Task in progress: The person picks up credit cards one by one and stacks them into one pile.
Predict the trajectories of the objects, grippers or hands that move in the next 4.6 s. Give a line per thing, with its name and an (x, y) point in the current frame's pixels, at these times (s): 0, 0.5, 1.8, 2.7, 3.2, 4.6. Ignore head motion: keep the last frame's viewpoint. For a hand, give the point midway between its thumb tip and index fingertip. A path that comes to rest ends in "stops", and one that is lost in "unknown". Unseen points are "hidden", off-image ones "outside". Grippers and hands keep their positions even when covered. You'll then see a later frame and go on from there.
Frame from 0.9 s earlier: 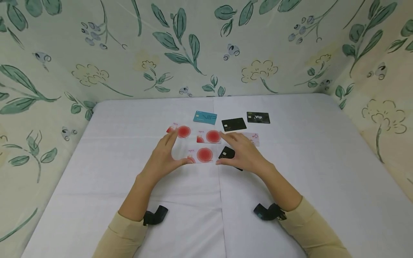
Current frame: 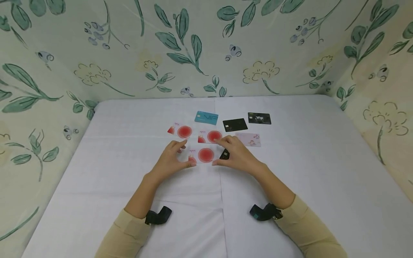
white card with red circle: (201, 156) (201, 156) (202, 156) (202, 155) (202, 155) (209, 163)
left hand: (194, 153) (193, 155) (194, 157) (194, 156) (195, 157) (200, 165)
right hand: (217, 154) (215, 155) (215, 156) (215, 155) (214, 155) (222, 165)

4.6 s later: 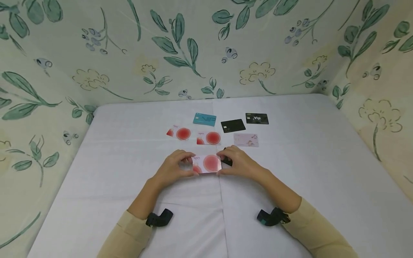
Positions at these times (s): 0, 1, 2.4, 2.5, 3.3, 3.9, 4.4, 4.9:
white card with red circle: (207, 164) (218, 173) (220, 175) stops
left hand: (199, 167) (209, 176) (213, 179) (213, 179) (212, 173) (214, 167) (220, 159) (227, 155)
right hand: (220, 166) (232, 176) (234, 177) (234, 177) (235, 170) (244, 164) stops

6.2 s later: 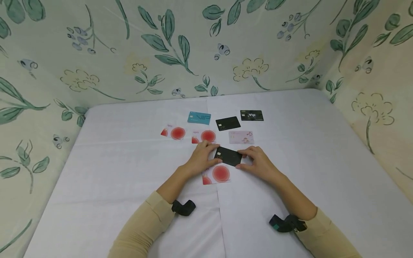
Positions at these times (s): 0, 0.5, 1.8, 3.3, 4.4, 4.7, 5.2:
black chip card: (228, 156) (228, 156) (226, 155) (216, 167) (216, 174) stops
left hand: (224, 153) (223, 154) (221, 155) (210, 170) (208, 178) (208, 177) (207, 175)
right hand: (241, 161) (241, 160) (238, 156) (229, 168) (229, 176) stops

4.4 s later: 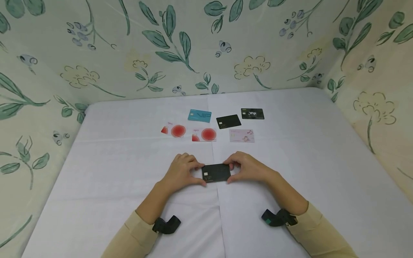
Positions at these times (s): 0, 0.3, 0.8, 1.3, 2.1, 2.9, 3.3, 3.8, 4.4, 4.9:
left hand: (209, 176) (208, 175) (207, 173) (207, 172) (210, 164) (223, 156) (230, 154) (246, 151) (256, 140) (251, 132)
right hand: (229, 175) (229, 174) (230, 172) (229, 172) (233, 165) (242, 153) (249, 147) (258, 140) (262, 137) (260, 136)

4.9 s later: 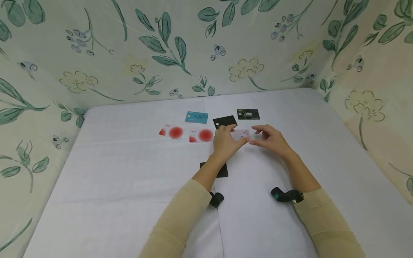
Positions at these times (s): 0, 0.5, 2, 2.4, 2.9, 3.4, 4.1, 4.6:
left hand: (246, 132) (237, 136) (237, 136) (237, 136) (238, 136) (238, 138) (236, 139) (233, 140)
right hand: (255, 136) (253, 134) (252, 136) (253, 136) (252, 138) (252, 139) (251, 140) (248, 141)

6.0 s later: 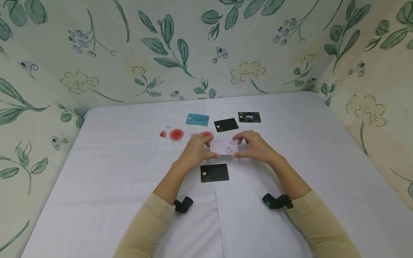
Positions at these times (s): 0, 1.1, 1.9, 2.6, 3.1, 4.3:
pale pink floral card: (224, 147) (216, 157) (215, 166) (214, 170) stops
left hand: (220, 148) (211, 160) (209, 170) (208, 174) stops
right hand: (236, 149) (229, 158) (229, 168) (228, 172) stops

